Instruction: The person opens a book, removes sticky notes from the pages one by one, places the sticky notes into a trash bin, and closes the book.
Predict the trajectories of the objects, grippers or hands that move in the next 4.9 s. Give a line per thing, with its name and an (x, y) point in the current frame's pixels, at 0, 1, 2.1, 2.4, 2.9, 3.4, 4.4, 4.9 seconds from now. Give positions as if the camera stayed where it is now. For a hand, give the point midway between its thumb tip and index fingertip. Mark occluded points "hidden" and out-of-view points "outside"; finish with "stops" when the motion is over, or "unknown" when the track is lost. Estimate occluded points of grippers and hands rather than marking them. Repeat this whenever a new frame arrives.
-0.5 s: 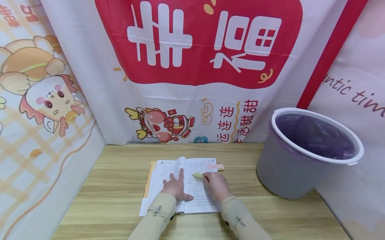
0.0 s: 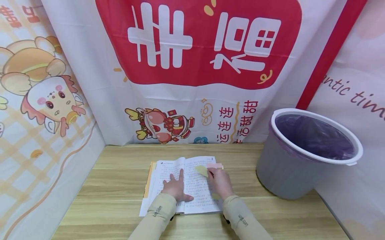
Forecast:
yellow square sticky note: (202, 171) (233, 144) (297, 142) hidden hidden hidden hidden hidden
right hand: (204, 171) (235, 146) (300, 132) (299, 130) (268, 142) (234, 174) (217, 197) (219, 198)

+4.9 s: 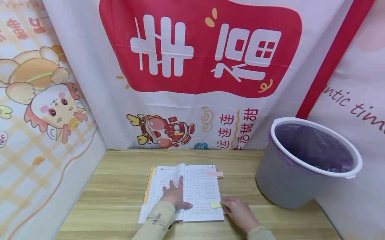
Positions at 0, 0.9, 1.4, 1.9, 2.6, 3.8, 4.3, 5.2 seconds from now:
narrow yellow sticky tab: (218, 205) (217, 201) (224, 187) (261, 155) (312, 149) hidden hidden hidden
right hand: (218, 205) (219, 199) (226, 190) (267, 162) (321, 143) (248, 164) (231, 168) (215, 174)

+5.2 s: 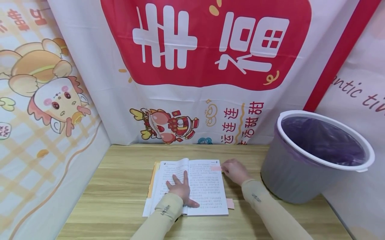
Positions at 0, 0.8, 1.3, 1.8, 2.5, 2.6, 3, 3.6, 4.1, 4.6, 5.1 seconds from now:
narrow pink sticky tab: (218, 169) (217, 168) (216, 168) (216, 168) (223, 150) (225, 146) (255, 127) (301, 127) hidden hidden hidden
right hand: (219, 169) (217, 169) (217, 170) (217, 169) (223, 152) (227, 149) (262, 131) (308, 131) (307, 136) (287, 144) (239, 187)

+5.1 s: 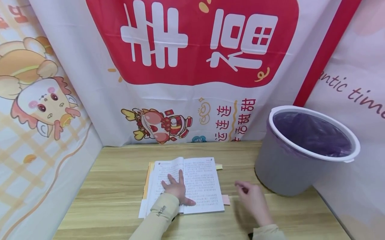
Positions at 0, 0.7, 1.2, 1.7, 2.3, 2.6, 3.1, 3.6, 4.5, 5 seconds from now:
left hand: (185, 186) (185, 186) (184, 183) (176, 173) (160, 169) (156, 169) (176, 177) (185, 186) (190, 193) (190, 193)
right hand: (233, 183) (215, 198) (216, 190) (201, 189) (176, 197) (172, 204) (173, 208) (191, 200) (204, 187) (207, 179)

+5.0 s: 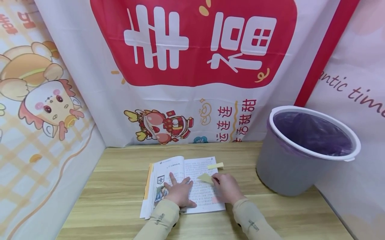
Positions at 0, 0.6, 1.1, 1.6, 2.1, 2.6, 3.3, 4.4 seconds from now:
yellow square sticky note: (206, 179) (218, 159) (242, 135) (291, 114) (302, 125) hidden hidden hidden
right hand: (208, 179) (223, 159) (249, 139) (298, 117) (310, 126) (305, 128) (235, 180) (217, 200)

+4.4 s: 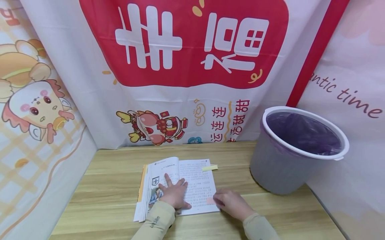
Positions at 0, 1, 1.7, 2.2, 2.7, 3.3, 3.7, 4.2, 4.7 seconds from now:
pink sticky note strip: (212, 201) (212, 200) (217, 184) (246, 148) (290, 124) hidden hidden hidden hidden
right hand: (212, 200) (214, 199) (222, 186) (252, 152) (296, 128) (294, 133) (256, 149) (226, 164) (215, 168)

